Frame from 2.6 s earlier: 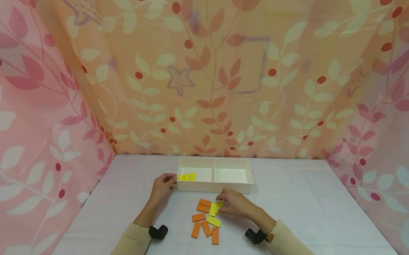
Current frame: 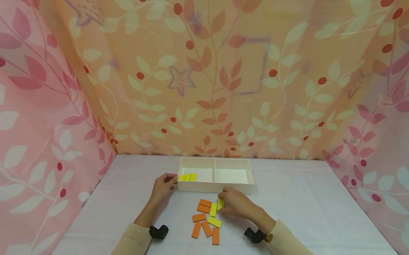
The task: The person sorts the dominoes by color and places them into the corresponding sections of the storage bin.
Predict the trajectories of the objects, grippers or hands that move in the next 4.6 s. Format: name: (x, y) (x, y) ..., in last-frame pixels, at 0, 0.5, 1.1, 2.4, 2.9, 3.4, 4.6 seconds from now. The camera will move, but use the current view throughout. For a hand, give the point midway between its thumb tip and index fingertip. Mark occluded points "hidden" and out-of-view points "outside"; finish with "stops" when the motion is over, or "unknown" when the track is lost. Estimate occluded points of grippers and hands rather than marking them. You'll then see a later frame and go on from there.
yellow domino: (220, 204) (220, 200) (218, 193) (212, 177) (207, 174) (204, 172) (197, 174)
right hand: (218, 208) (218, 202) (215, 196) (209, 180) (205, 177) (201, 175) (194, 178)

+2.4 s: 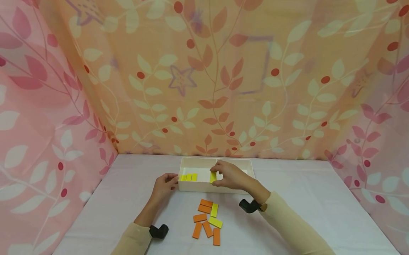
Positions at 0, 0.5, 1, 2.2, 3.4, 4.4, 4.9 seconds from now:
yellow domino: (213, 177) (208, 174) (205, 172) (198, 174) (198, 177) stops
right hand: (210, 180) (206, 177) (202, 175) (195, 178) (195, 176) (205, 188) (210, 199)

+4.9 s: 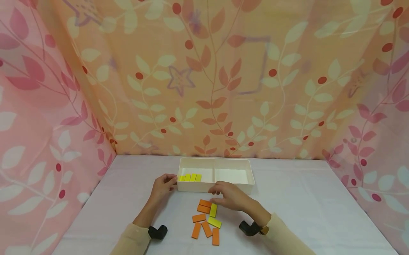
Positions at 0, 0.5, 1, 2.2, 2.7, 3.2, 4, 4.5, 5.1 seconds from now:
yellow domino: (213, 210) (213, 210) (213, 210) (216, 207) (216, 207) (216, 207) (217, 204) stops
right hand: (208, 199) (210, 207) (213, 211) (213, 212) (212, 212) (213, 211) (214, 208) (214, 207) (215, 205)

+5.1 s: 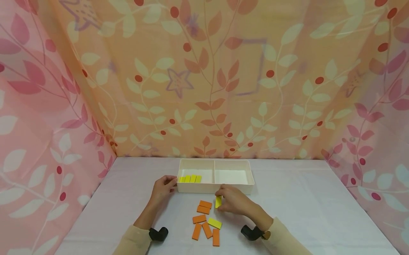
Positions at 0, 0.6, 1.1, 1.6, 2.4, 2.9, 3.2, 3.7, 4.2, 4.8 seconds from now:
yellow domino: (218, 202) (219, 199) (220, 199) (219, 199) (218, 194) (221, 182) (219, 182) (216, 178) (214, 174) (211, 172)
right hand: (215, 205) (216, 202) (216, 202) (216, 203) (215, 196) (219, 186) (216, 185) (213, 181) (212, 178) (208, 175)

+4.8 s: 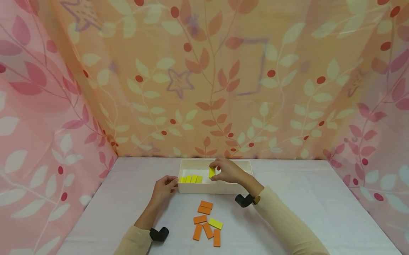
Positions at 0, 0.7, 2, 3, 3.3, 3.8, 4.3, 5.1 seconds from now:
yellow domino: (212, 172) (206, 170) (200, 174) (202, 178) stops
right hand: (209, 175) (203, 173) (197, 178) (203, 179) (200, 178) (198, 177) (205, 182) (209, 204)

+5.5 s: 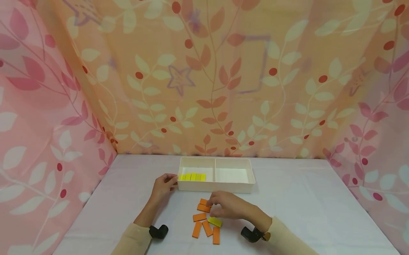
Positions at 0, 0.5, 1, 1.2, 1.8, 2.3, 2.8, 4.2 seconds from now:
yellow domino: (215, 222) (215, 222) (215, 223) (216, 223) (216, 223) (215, 223) (215, 223) (217, 214)
right hand: (207, 214) (210, 225) (211, 227) (212, 228) (212, 227) (212, 227) (212, 227) (215, 217)

